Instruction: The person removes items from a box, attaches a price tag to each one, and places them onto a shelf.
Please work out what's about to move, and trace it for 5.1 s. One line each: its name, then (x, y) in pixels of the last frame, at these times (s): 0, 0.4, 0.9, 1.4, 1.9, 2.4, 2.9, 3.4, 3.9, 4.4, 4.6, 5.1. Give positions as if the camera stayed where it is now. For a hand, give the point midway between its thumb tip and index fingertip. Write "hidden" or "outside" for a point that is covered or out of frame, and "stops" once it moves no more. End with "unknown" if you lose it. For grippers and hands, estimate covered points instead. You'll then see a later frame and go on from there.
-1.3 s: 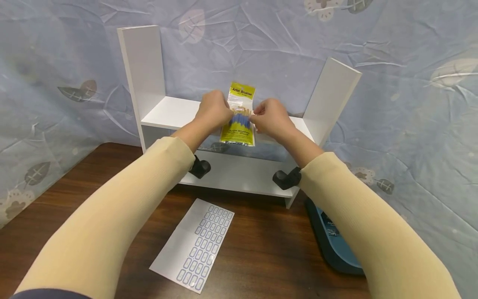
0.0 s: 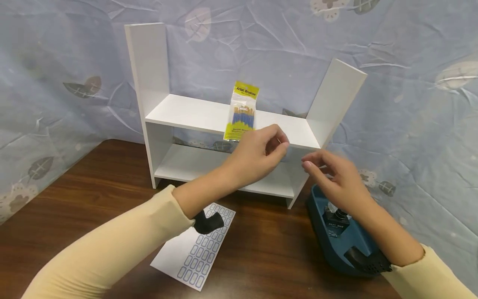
black ink bottle: (335, 223) (335, 223) (335, 223) (335, 223) (335, 223) (335, 223) (334, 219) (334, 219) (334, 220) (335, 218) (336, 216) (336, 209)
left hand: (286, 148) (294, 177) (300, 195) (306, 211) (319, 230) (324, 233) (325, 231) stops
right hand: (302, 163) (322, 189) (336, 201) (345, 206) (341, 217) (339, 219) (337, 214) (333, 216) (337, 214) (339, 214) (340, 212) (343, 203)

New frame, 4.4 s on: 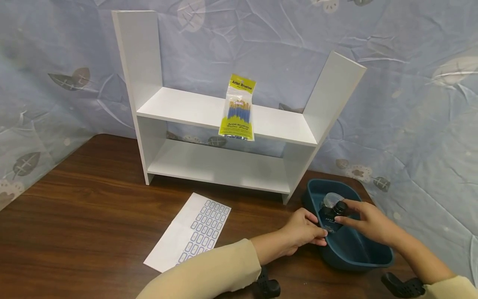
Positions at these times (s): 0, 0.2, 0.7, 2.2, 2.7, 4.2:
black ink bottle: (332, 215) (334, 213) (335, 206) (286, 222) (262, 238) (244, 245)
left hand: (321, 227) (321, 227) (320, 226) (266, 204) (242, 206) (192, 208)
right hand: (335, 210) (336, 208) (339, 199) (295, 222) (268, 235) (246, 242)

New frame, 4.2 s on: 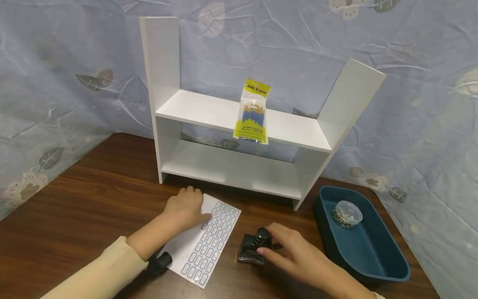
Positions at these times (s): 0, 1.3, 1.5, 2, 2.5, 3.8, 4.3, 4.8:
white sheet of price labels: (202, 239) (202, 240) (203, 241) (205, 240) (209, 229) (247, 209) (248, 209) (246, 205)
left hand: (203, 208) (203, 213) (203, 209) (207, 205) (218, 193) (243, 196) (248, 198) (245, 195)
right hand: (256, 245) (251, 245) (251, 244) (261, 234) (273, 210) (270, 194) (274, 190) (285, 178)

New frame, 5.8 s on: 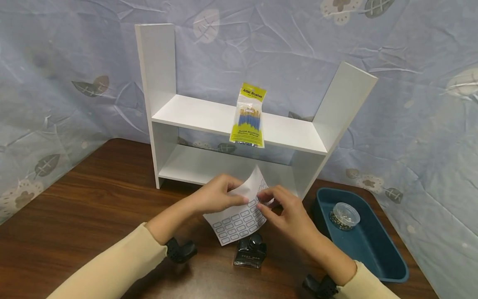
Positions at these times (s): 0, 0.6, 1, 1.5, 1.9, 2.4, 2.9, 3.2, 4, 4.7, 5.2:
white sheet of price labels: (239, 210) (242, 213) (244, 215) (245, 215) (245, 215) (250, 216) (249, 213) (249, 213) (223, 219) (197, 240) (197, 244)
small blue-bordered price label: hidden hidden hidden hidden hidden (260, 198) (259, 199) (258, 202) (265, 208) (267, 213) (272, 217)
left hand: (248, 199) (252, 201) (253, 201) (254, 199) (256, 198) (257, 198) (256, 197) (255, 196) (229, 195) (204, 215) (199, 218)
right hand: (257, 202) (258, 203) (259, 202) (260, 200) (261, 200) (261, 202) (261, 203) (261, 205) (269, 208) (271, 215) (276, 217)

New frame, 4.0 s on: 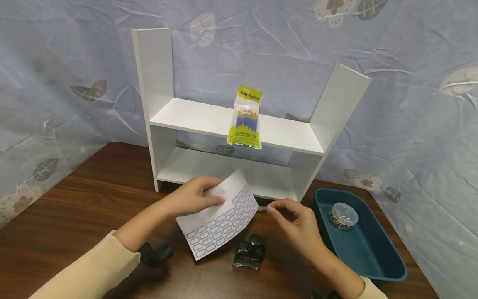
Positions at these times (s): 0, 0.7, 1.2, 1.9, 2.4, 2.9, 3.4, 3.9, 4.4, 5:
white sheet of price labels: (217, 217) (194, 240) (194, 244) (190, 242) stops
small blue-bordered price label: (263, 208) (265, 214) (270, 217) (274, 225) (274, 241) (261, 256) (250, 266) stops
left hand: (228, 196) (203, 217) (197, 219) (221, 212) (241, 240) (242, 249) (242, 250) (242, 254) stops
right hand: (267, 209) (269, 215) (274, 218) (278, 225) (277, 242) (266, 257) (254, 267) stops

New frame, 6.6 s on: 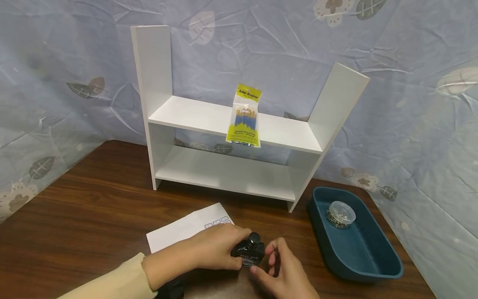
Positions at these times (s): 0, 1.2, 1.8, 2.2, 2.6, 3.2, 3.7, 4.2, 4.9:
black ink bottle: (249, 251) (250, 250) (249, 237) (243, 207) (231, 186) (217, 161) (211, 154) stops
small blue-bordered price label: (248, 263) (247, 262) (246, 250) (241, 217) (230, 194) (217, 169) (210, 162) stops
left hand: (244, 254) (244, 255) (245, 240) (237, 204) (224, 182) (210, 158) (202, 150) stops
right hand: (257, 258) (251, 251) (251, 239) (246, 209) (239, 188) (224, 163) (217, 157) stops

